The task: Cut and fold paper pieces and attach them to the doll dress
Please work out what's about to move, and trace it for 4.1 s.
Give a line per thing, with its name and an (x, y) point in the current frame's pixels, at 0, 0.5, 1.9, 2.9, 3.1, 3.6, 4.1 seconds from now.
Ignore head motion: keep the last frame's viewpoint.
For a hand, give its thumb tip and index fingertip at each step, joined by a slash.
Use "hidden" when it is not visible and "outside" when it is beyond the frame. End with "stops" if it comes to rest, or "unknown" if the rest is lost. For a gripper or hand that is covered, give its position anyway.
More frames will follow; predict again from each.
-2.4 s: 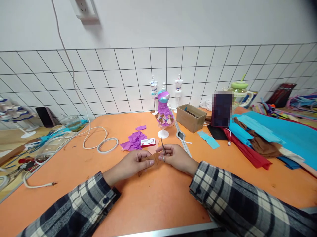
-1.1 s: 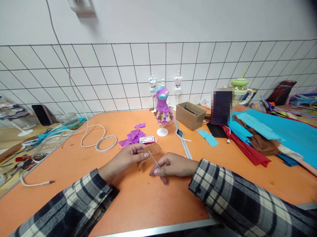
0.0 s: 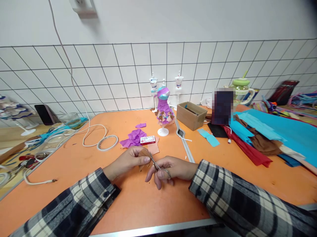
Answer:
brown paper strip: (145, 156) (145, 157) (147, 163) (147, 163) (148, 165) (148, 169) (148, 171)
left hand: (151, 159)/(146, 165) (151, 159)/(150, 164) (152, 164)/(149, 167) (149, 157)/(153, 158) (152, 158)/(151, 164) (152, 163)/(152, 166) (154, 165)/(154, 169)

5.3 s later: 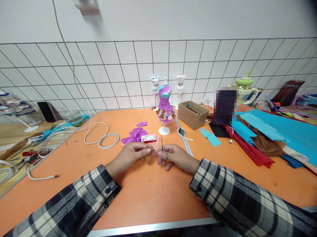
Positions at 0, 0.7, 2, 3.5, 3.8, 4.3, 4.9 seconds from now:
small metal scissors: (163, 148) (169, 139) (158, 135) (165, 143) (167, 143) (161, 157) (160, 158)
brown paper strip: (150, 157) (151, 164) hidden (155, 149) (156, 151) (147, 140) (153, 144)
small brown paper piece: hidden (160, 148) (155, 144) hidden hidden hidden hidden
left hand: (153, 151)/(153, 155) (155, 158)/(157, 157) (147, 138)/(146, 137) (158, 156)/(159, 141) (156, 155)/(153, 158) (148, 143)/(148, 145) (155, 151)/(156, 146)
right hand: (156, 153)/(156, 157) (163, 144)/(164, 143) (160, 142)/(159, 141) (159, 148)/(158, 146) (159, 147)/(159, 144) (155, 165)/(157, 169) (153, 169)/(155, 173)

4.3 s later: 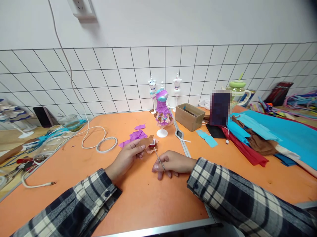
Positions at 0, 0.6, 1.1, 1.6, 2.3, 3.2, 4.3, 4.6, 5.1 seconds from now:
small metal scissors: (159, 160) (159, 161) (157, 165) (157, 167) stops
brown paper strip: (145, 143) (151, 147) (147, 153) stops
left hand: (147, 146)/(147, 148) (153, 154)/(154, 149) (154, 160)/(152, 158) (153, 160)/(152, 161) (152, 158)/(151, 159) (149, 158)/(154, 151) (151, 162)/(148, 164) (152, 162)/(148, 163) (152, 160)/(154, 138)
right hand: (154, 168)/(156, 172) (152, 172)/(154, 176) (153, 178)/(148, 182) (155, 180)/(147, 182) (156, 186)/(146, 183) (156, 184)/(146, 183) (157, 185)/(145, 185) stops

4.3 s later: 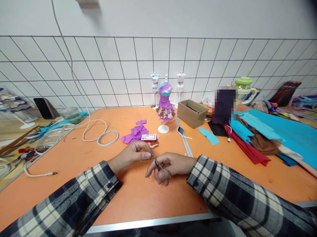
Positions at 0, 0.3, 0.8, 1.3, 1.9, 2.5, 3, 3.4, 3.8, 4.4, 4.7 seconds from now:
brown paper strip: (148, 149) (147, 150) (149, 149) (147, 150) (147, 149) (149, 150) (149, 152) (148, 155) stops
left hand: (152, 156)/(149, 158) (153, 157)/(149, 158) (153, 154)/(156, 132) (152, 157)/(148, 158) (153, 155)/(155, 149) (153, 156)/(150, 158) (154, 159)/(151, 162) (155, 163)/(151, 165) (154, 163)/(151, 165) stops
right hand: (158, 179)/(145, 179) (158, 178)/(145, 177) (159, 179)/(145, 180) (159, 179)/(146, 180) (157, 177)/(149, 179) (157, 176)/(147, 178) (156, 179)/(147, 180) (156, 182)/(147, 182) (156, 178)/(147, 182) (155, 181)/(149, 183) (156, 178)/(150, 184)

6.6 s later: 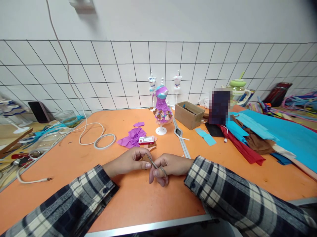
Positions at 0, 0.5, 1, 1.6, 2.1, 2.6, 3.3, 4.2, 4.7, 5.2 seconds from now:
small metal scissors: (155, 165) (155, 161) (155, 164) (156, 164) (166, 140) (162, 145) (168, 135) (157, 139) (157, 135) (158, 136)
brown paper strip: (146, 159) (146, 157) (147, 161) (148, 163) (150, 153) (150, 158) hidden hidden hidden hidden
small brown paper piece: hidden hidden hidden hidden hidden hidden (157, 142) (154, 146) stops
left hand: (152, 167)/(152, 165) (144, 149)/(155, 150) (152, 158)/(153, 163) (152, 159)/(153, 165) (150, 151)/(154, 152) (153, 159)/(157, 157) (147, 157)/(155, 158) (143, 141)/(141, 139) (144, 144)/(143, 139) (141, 141)/(140, 140)
right hand: (152, 175)/(150, 184) (153, 170)/(148, 176) (153, 175)/(149, 180) (152, 171)/(149, 180) (158, 141)/(158, 144) (153, 155)/(159, 148) (160, 143)/(164, 141) (161, 145)/(154, 139) (154, 144)/(157, 133) (157, 142)/(157, 135)

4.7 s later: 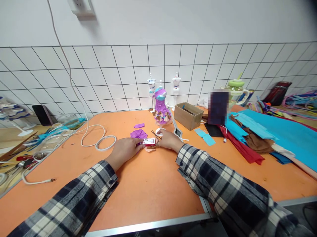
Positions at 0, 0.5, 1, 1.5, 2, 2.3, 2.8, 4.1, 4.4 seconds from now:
small metal scissors: (158, 136) (158, 137) (160, 136) (161, 142) (159, 150) (162, 145) (172, 135) (157, 159) (157, 161)
brown paper strip: hidden hidden hidden (149, 148) (149, 149) (151, 148) (154, 144) (146, 143) (149, 148)
left hand: (144, 145)/(143, 141) (142, 142)/(140, 141) (142, 146)/(142, 141) (145, 146)/(144, 129) (153, 148)/(146, 131) (152, 148)/(148, 133) (149, 148)/(146, 133) (145, 142)/(150, 149) (149, 147)/(147, 160)
right hand: (155, 145)/(157, 134) (157, 143)/(157, 136) (156, 142)/(156, 141) (154, 146)/(154, 144) (148, 157)/(158, 150) (154, 149)/(162, 145) (162, 138)/(168, 137) (150, 168)/(149, 172) (150, 171)/(149, 177)

